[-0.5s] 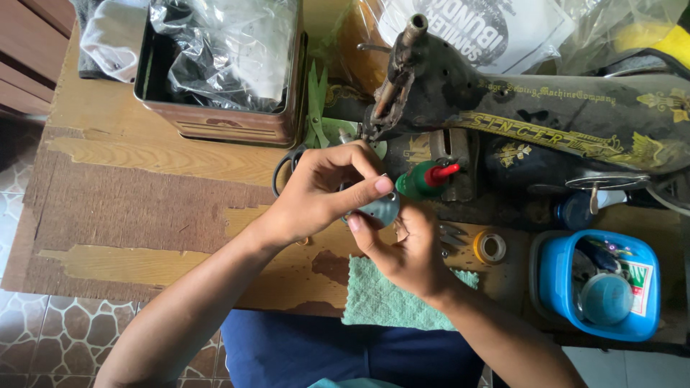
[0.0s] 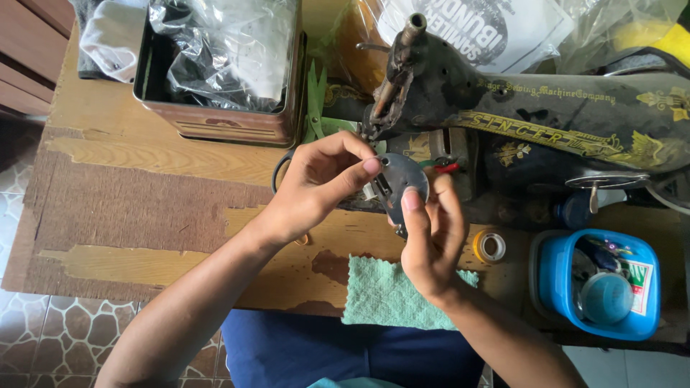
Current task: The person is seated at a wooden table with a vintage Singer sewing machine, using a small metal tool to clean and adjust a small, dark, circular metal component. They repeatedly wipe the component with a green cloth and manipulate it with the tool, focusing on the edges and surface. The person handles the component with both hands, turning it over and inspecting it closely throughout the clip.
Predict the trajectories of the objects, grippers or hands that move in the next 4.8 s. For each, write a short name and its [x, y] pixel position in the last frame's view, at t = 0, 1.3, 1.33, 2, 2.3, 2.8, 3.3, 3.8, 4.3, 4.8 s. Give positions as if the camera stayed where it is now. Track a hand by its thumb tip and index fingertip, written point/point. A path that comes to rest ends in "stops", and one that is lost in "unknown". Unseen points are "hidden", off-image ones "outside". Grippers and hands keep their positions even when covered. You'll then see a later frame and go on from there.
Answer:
semicircular metal needle plate: [400, 183] [400, 188] [399, 188] [394, 193] [391, 194] [378, 200] [373, 201] [388, 175] [392, 178] [378, 186]
left hand: [372, 168]/[375, 166] [375, 176]/[343, 191] [376, 177]/[343, 191] [378, 180]/[375, 179] [379, 181]/[379, 179] [375, 187]/[372, 183] [375, 185]/[369, 182] [370, 175]/[370, 158] [381, 191]/[388, 185] [386, 198]/[391, 191]
right hand: [408, 196]/[406, 194] [406, 198]/[410, 198] [405, 198]/[410, 199] [400, 203]/[409, 215] [394, 206]/[402, 213] [381, 211]/[387, 216] [347, 233]/[354, 235] [381, 207]/[373, 208] [418, 198]/[402, 204] [407, 200]/[397, 208]

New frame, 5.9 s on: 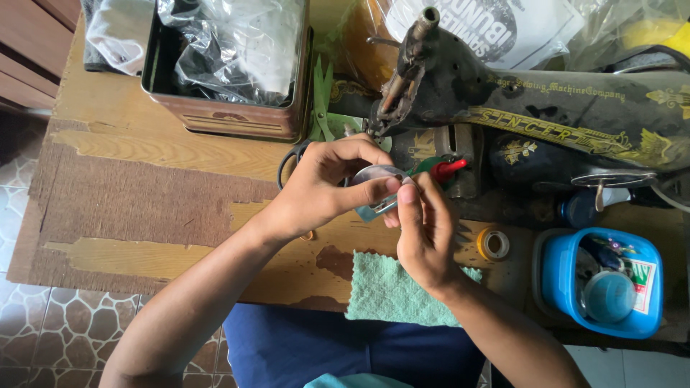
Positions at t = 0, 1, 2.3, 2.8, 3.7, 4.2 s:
semicircular metal needle plate: [378, 190] [380, 184] [397, 179] [398, 189] [401, 202] [398, 193]
left hand: [391, 186]/[393, 179] [384, 184]/[393, 176] [381, 173]/[379, 165] [394, 194]/[397, 186] [378, 165]/[381, 159] [383, 176]/[385, 179]
right hand: [405, 191]/[397, 206] [363, 205]/[376, 177] [410, 195]/[418, 184] [405, 193]/[413, 189] [397, 196]/[407, 188] [393, 197]/[404, 187]

